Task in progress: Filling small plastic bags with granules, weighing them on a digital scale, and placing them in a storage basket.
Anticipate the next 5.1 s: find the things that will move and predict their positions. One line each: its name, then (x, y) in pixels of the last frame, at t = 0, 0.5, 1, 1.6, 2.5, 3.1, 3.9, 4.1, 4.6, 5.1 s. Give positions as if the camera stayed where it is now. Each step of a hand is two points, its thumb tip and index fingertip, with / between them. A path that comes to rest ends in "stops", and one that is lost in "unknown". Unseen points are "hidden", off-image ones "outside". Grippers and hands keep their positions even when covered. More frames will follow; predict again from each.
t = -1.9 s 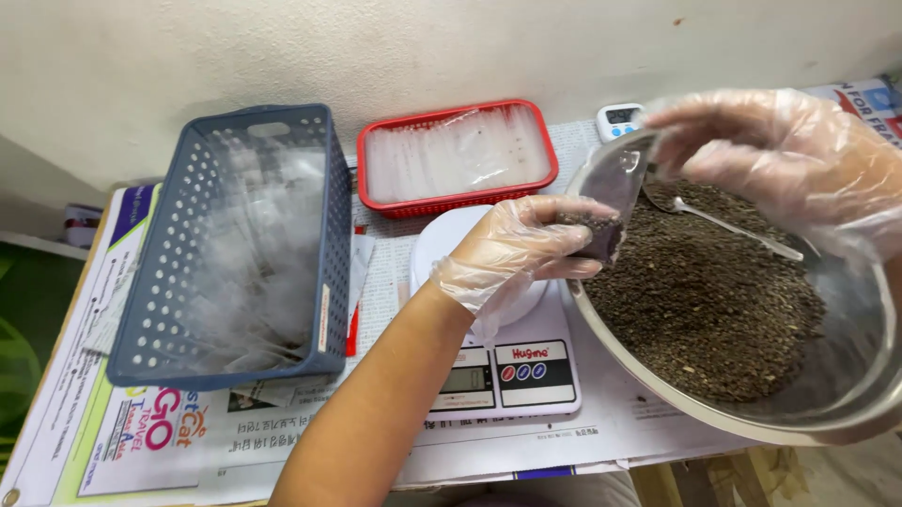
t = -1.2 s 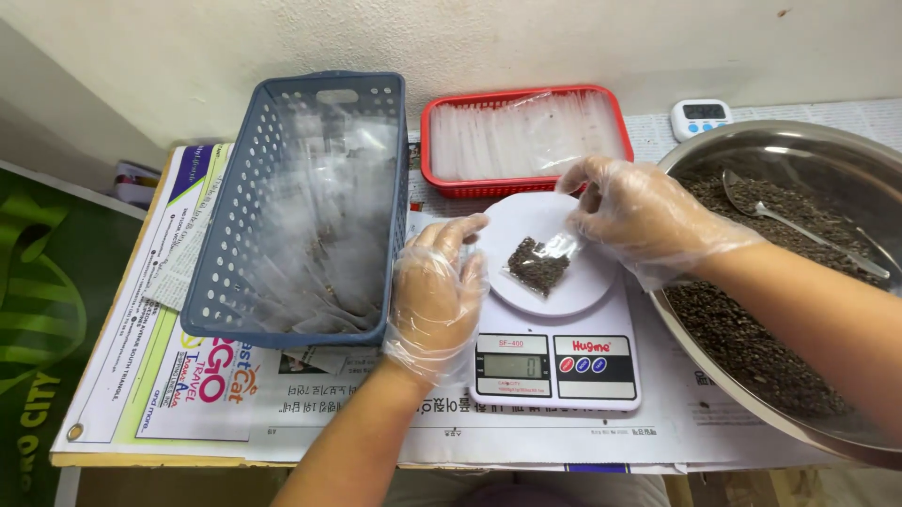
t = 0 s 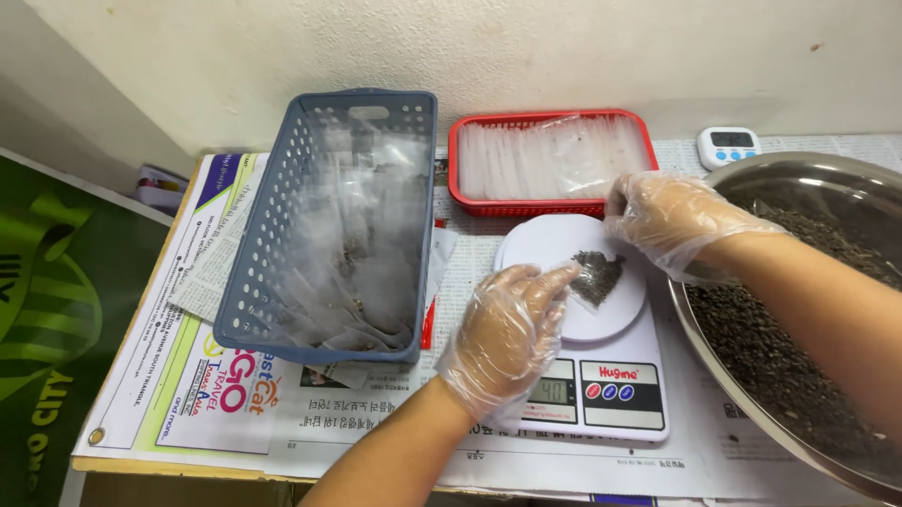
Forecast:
small clear plastic bag: (599, 270) (546, 291) (446, 126) (406, 118) (401, 173) hidden hidden hidden hidden hidden
left hand: (559, 308)/(579, 273) (573, 301)/(552, 276) (368, 215)/(374, 142) (367, 183)/(411, 181) (335, 210)/(415, 200) (355, 188)/(377, 152) (468, 136)/(479, 126) (559, 149)/(549, 152) (569, 145)/(582, 141) (539, 163)/(574, 118)
right hand: (600, 231)/(615, 228) (601, 222)/(552, 228) (484, 69)/(456, 73) (418, 82)/(400, 89) (408, 144)/(389, 156) (401, 172)/(400, 168) (804, 354)/(783, 296) (816, 401)/(810, 329) (843, 392)/(856, 319) (826, 389)/(847, 318)

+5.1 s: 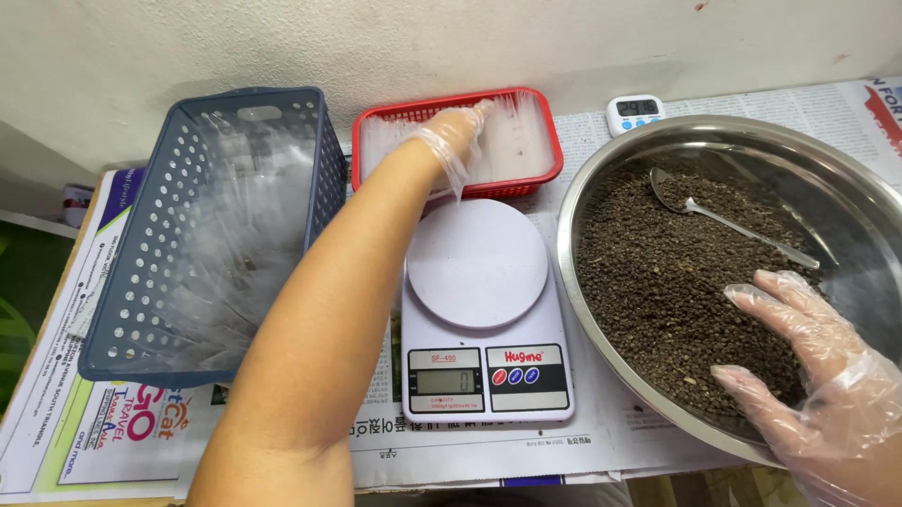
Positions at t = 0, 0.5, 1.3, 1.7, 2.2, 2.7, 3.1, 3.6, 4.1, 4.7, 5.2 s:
small clear plastic bag: hidden hidden (659, 257) (625, 240) (639, 224) (648, 210) (660, 204) (700, 200) (721, 203) (603, 212) (485, 240)
metal spoon: (719, 218) (719, 218) (719, 218) (719, 218) (722, 207) (755, 226) (808, 165) (776, 152) (786, 137) (695, 219) (698, 215)
left hand: (462, 153)/(495, 102) (694, 93)/(693, 118) (676, 244)/(664, 213) (591, 209)/(583, 244) (604, 197)/(593, 226) (617, 184)/(611, 216) (627, 178)/(621, 215) (667, 184)/(676, 181) (689, 253)/(696, 209) (575, 242)/(592, 221) (454, 236)/(458, 202)
right hand: (725, 371)/(742, 297) (738, 297)/(756, 208) (690, 244)/(691, 265) (734, 188)/(719, 204) (773, 219)/(765, 218) (807, 229)/(775, 226) (898, 172)/(861, 157) (829, 146)/(808, 133) (852, 75)/outside (733, 214)/(709, 208) (498, 209)/(482, 181)

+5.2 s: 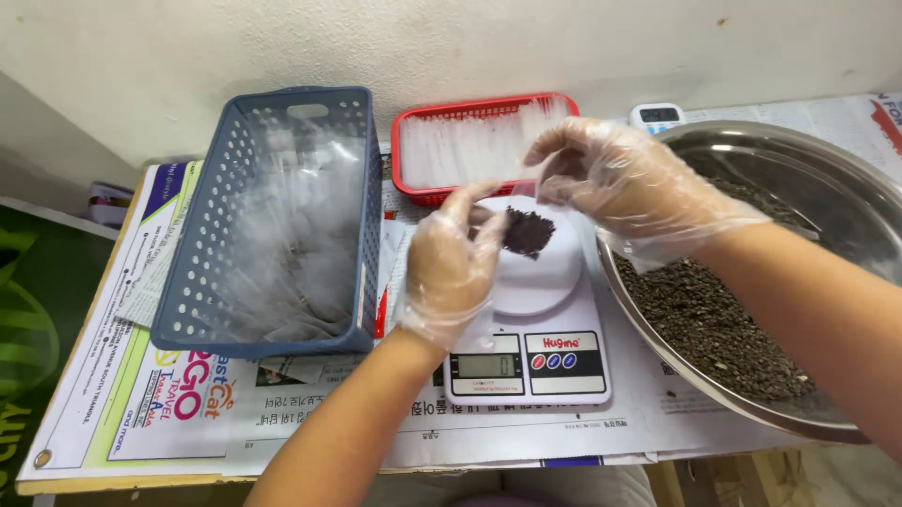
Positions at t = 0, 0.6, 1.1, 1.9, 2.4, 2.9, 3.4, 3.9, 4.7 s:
small clear plastic bag: (531, 221) (522, 250) (523, 249) (537, 239) (352, 64) (301, 134) (276, 159) (267, 182) hidden
left hand: (502, 217)/(505, 186) (440, 249)/(458, 206) (465, 260)/(480, 249) (518, 291)/(524, 272) (554, 324)/(547, 285) (284, 227)/(288, 224) (280, 256)/(284, 260) (301, 272)/(313, 269) (295, 238)/(298, 223)
right hand: (544, 192)/(528, 167) (556, 207)/(555, 174) (572, 196)/(579, 191) (548, 202)/(546, 207) (381, 16)/(375, 49) (332, 90)/(304, 99) (289, 127)/(273, 114) (277, 152)/(255, 147) (297, 213)/(313, 199)

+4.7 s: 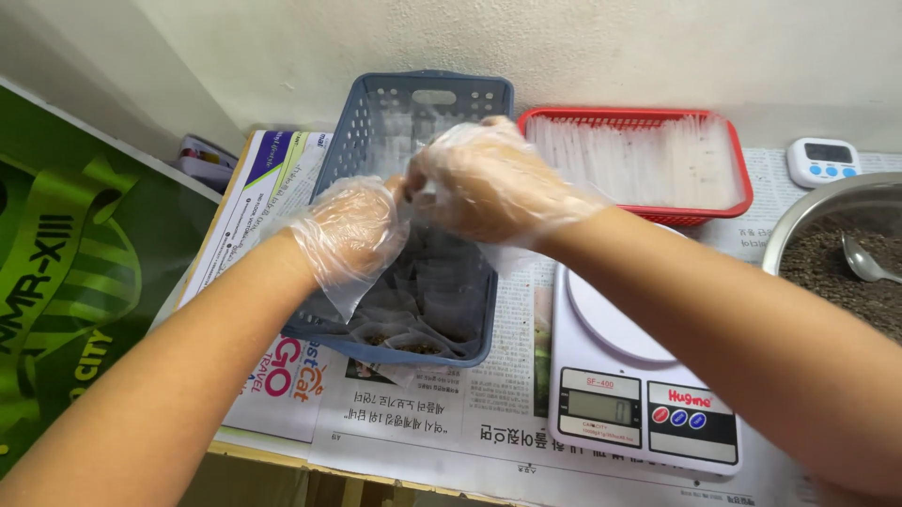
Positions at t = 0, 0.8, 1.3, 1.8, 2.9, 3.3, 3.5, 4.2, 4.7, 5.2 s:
small clear plastic bag: hidden hidden hidden hidden hidden (749, 205) (856, 255) (899, 296) (855, 289) (836, 269)
left hand: (400, 232)/(403, 215) (603, 113)/(594, 121) (673, 163)/(660, 169) (669, 148)/(659, 160) (669, 164)/(653, 171) (731, 186)/(730, 190) (771, 230)/(797, 241) outside/(879, 305) (855, 270)/(831, 277) (829, 245)/(788, 259)
right hand: (418, 210)/(433, 196) (893, 443)/(897, 372) outside outside outside outside (887, 316)/outside outside/(900, 314) outside outside

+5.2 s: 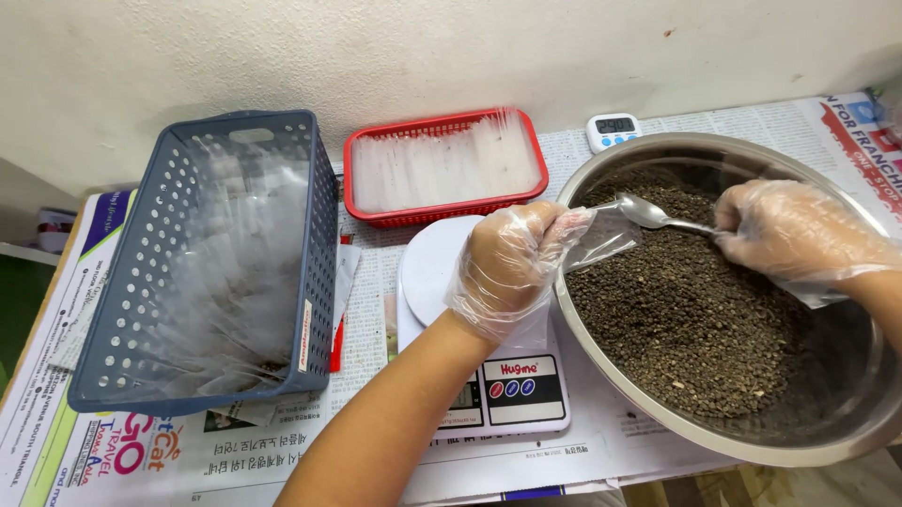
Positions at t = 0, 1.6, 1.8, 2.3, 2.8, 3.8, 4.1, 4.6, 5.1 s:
small clear plastic bag: (599, 237) (708, 230) (704, 236) (706, 211) (677, 213) (533, 267) (501, 271) (482, 270) (485, 273)
metal spoon: (676, 223) (752, 189) (748, 186) (753, 173) hidden hidden hidden (708, 229) (708, 229)
left hand: (582, 218)/(570, 234) (689, 234)/(722, 199) (693, 271)/(710, 198) (697, 263)/(705, 214) (685, 273)/(670, 237) (550, 313)/(552, 274) (505, 316)/(505, 306) (414, 263)/(419, 245) (432, 281)/(443, 262)
right hand: (721, 240)/(726, 237) (802, 223)/(812, 164) (797, 156)/(831, 171) (811, 138)/(854, 180) unknown

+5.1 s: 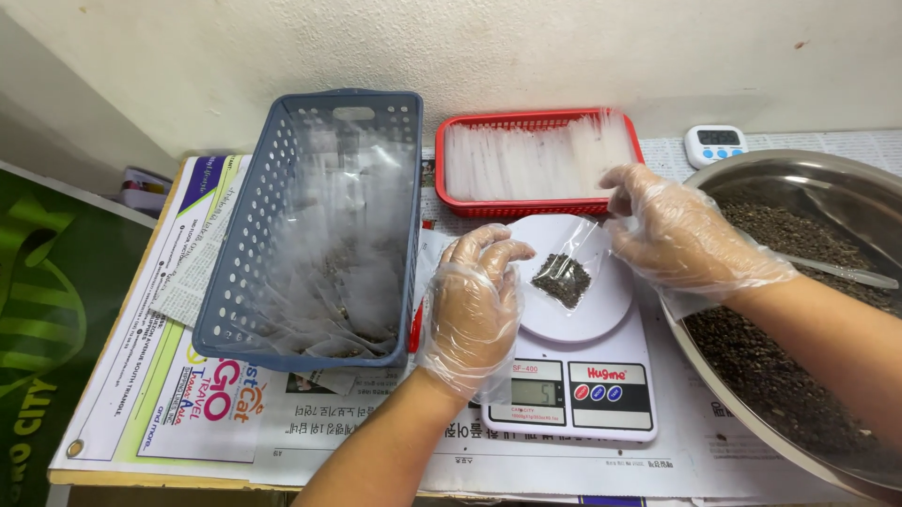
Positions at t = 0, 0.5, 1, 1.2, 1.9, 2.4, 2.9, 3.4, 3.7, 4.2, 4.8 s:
small clear plastic bag: (569, 270) (569, 268) (577, 259) (570, 241) (339, 169) hidden hidden hidden hidden hidden hidden
small clear plastic bag: hidden hidden hidden hidden hidden hidden hidden hidden (623, 140) (644, 140) (678, 139)
left hand: (511, 273)/(528, 255) (503, 267)/(527, 246) (563, 301)/(563, 298) (562, 298)/(565, 294) (533, 278)/(548, 270) (558, 298)/(562, 273) (554, 298)/(557, 275) (528, 255)/(533, 240) (568, 292)/(541, 219) (564, 293)/(544, 224) (625, 273)/(585, 190)
right hand: (610, 237)/(602, 188) (601, 222)/(622, 222) (588, 232)/(601, 233) (595, 204)/(590, 217) (387, 133)/(339, 142) (363, 182)/(367, 181) (382, 170)/(388, 179) (548, 108)/(570, 110) (632, 169)/(659, 166) (625, 179)/(644, 171) (706, 146)/(687, 170)

